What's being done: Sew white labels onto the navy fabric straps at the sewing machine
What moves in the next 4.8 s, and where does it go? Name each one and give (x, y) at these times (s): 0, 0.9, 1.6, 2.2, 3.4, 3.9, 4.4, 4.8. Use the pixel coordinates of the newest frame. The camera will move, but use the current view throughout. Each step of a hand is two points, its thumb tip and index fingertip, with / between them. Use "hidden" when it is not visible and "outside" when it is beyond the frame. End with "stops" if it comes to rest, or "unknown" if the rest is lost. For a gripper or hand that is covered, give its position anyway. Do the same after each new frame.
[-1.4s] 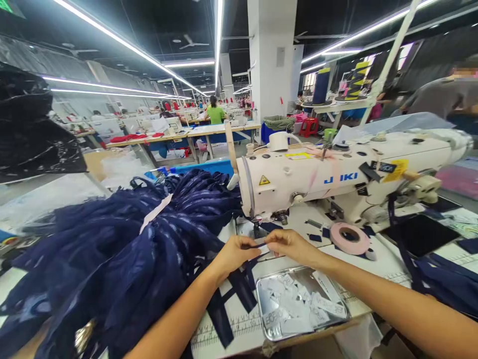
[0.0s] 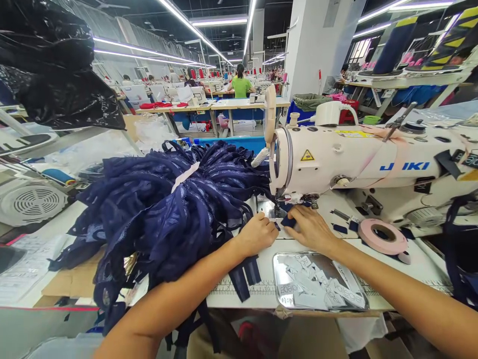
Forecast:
navy fabric strap: (276, 226) (277, 225) (274, 225) (276, 213) (276, 208) (270, 208) (267, 207) (267, 203)
small navy fabric tab: (288, 222) (282, 223) (278, 225) (279, 211) (282, 210) (280, 209) stops
left hand: (274, 231)/(269, 234) (274, 227)/(271, 232) (272, 230)/(268, 233) (281, 229)/(281, 227) (282, 222)/(280, 222) (266, 223)/(277, 218) (256, 209)/(262, 206) (265, 218)/(274, 214)
right hand: (290, 222)/(289, 221) (283, 218)/(286, 227) (292, 232)/(283, 233) (299, 220)/(281, 215) (297, 212)/(282, 210) (289, 223)/(280, 219) stops

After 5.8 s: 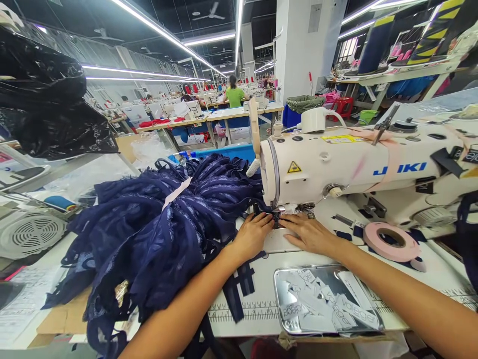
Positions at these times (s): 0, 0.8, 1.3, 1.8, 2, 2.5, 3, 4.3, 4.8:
small navy fabric tab: (276, 219) (284, 221) (284, 222) (281, 221) (281, 222) (287, 219) (289, 220) (294, 219) (294, 219)
navy fabric strap: hidden hidden hidden hidden hidden (260, 247) (266, 259) (280, 237) (277, 238)
left hand: (262, 233)/(275, 223) (266, 222)/(268, 216) (267, 221)/(269, 216) (269, 217)/(269, 214) (269, 216)/(269, 213) (256, 221)/(257, 222) (254, 259)/(251, 262) (288, 239)/(281, 242) (287, 238)/(278, 242)
right hand: (286, 234)/(278, 223) (302, 234)/(292, 231) (298, 232)/(292, 236) (296, 231)/(289, 234) (295, 230)/(288, 233) (306, 219)/(295, 219) (304, 227)/(301, 226) (322, 260)/(321, 270) (303, 244)/(298, 250)

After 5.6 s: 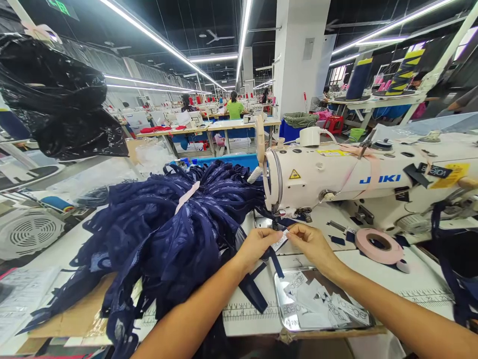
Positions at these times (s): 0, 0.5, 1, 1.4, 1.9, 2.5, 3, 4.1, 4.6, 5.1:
navy fabric strap: (272, 243) (277, 241) (277, 240) (284, 234) (280, 237) (279, 239) (277, 241) (277, 240) (277, 230) (276, 228)
small navy fabric tab: hidden hidden hidden hidden hidden (308, 217) (282, 240) (281, 239) (280, 230) (281, 231)
left hand: (287, 235)/(284, 242) (289, 239)/(282, 243) (288, 245)/(283, 248) (285, 235)/(279, 241) (280, 242)/(275, 246) (278, 244)/(274, 248) (274, 245)/(272, 249) (275, 245)/(272, 248) (279, 246)/(280, 247) (282, 244)/(283, 244)
right hand: (285, 234)/(289, 240) (285, 232)/(289, 238) (292, 242)/(290, 242) (317, 219)/(310, 221) unknown

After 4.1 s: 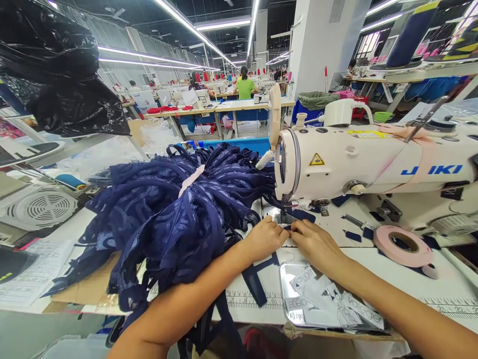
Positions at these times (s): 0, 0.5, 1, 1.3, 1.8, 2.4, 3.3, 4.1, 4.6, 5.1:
navy fabric strap: (284, 230) (284, 220) (283, 218) (282, 217) (281, 213) (274, 215) (267, 218) (269, 216) (272, 209) (271, 208)
small navy fabric tab: (288, 229) (288, 220) (289, 221) (288, 218) (288, 214) stops
left hand: (281, 235)/(278, 239) (285, 237)/(286, 238) (289, 235)/(290, 235) (290, 234)/(291, 230) (291, 229)/(291, 227) (258, 216)/(268, 214) (268, 238)/(267, 231) (265, 234)/(270, 222) (274, 232)/(284, 224) (272, 230)/(283, 223)
right hand: (296, 237)/(289, 240) (304, 225)/(288, 222) (304, 225)/(287, 220) (303, 223)/(287, 217) (303, 220)/(286, 215) (294, 231)/(286, 224) (295, 230)/(289, 231) (296, 230)/(288, 229) stops

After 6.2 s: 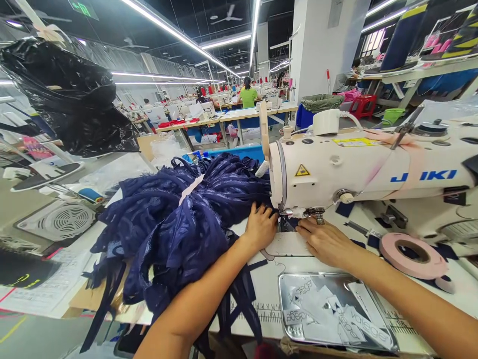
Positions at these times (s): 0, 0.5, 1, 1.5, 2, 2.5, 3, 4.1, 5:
navy fabric strap: (273, 212) (275, 213) (275, 214) (274, 210) (226, 213) hidden hidden hidden hidden
small navy fabric tab: (292, 222) (292, 224) (290, 223) (287, 222) (302, 223) stops
navy fabric strap: hidden hidden hidden hidden hidden (244, 276) (284, 228) (280, 234) (280, 235)
white label: hidden hidden hidden hidden hidden hidden hidden (301, 297) (288, 255)
left hand: (275, 224)/(276, 218) (276, 223)/(278, 217) (276, 222)/(278, 215) (277, 218)/(277, 214) (236, 222)/(235, 227) (243, 258)/(241, 259) (277, 225)/(284, 226) (287, 235)/(286, 240) (287, 236)/(282, 242)
right hand: (306, 236)/(299, 235) (303, 234)/(300, 241) (300, 234)/(297, 242) (298, 234)/(293, 240) (302, 244)/(295, 239) outside (337, 286)/(336, 291) (309, 297)/(305, 302) (296, 245)/(301, 248)

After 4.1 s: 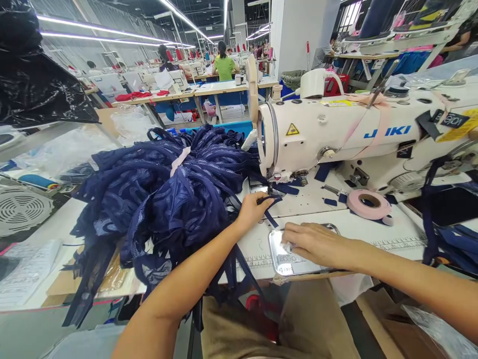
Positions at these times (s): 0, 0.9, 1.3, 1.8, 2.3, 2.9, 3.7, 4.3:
navy fabric strap: (267, 199) (268, 198) (261, 199) (263, 200) (275, 193) (268, 207) (272, 203) (270, 200)
white label: (287, 245) (276, 212) (269, 197) (270, 199) (269, 202) (268, 206) hidden hidden
left hand: (273, 199)/(272, 204) (275, 197)/(270, 204) (273, 195)/(271, 202) (274, 200)/(270, 203) (274, 195)/(270, 201) (265, 210)/(262, 213) (270, 206)/(267, 212) (270, 208)/(269, 209)
right hand: (293, 244)/(290, 248) (283, 201)/(287, 205) (271, 191)/(275, 195) (275, 193)/(276, 198) (324, 173)/(319, 179) (278, 206)/(280, 205) (278, 199)/(281, 206) (278, 199)/(281, 206)

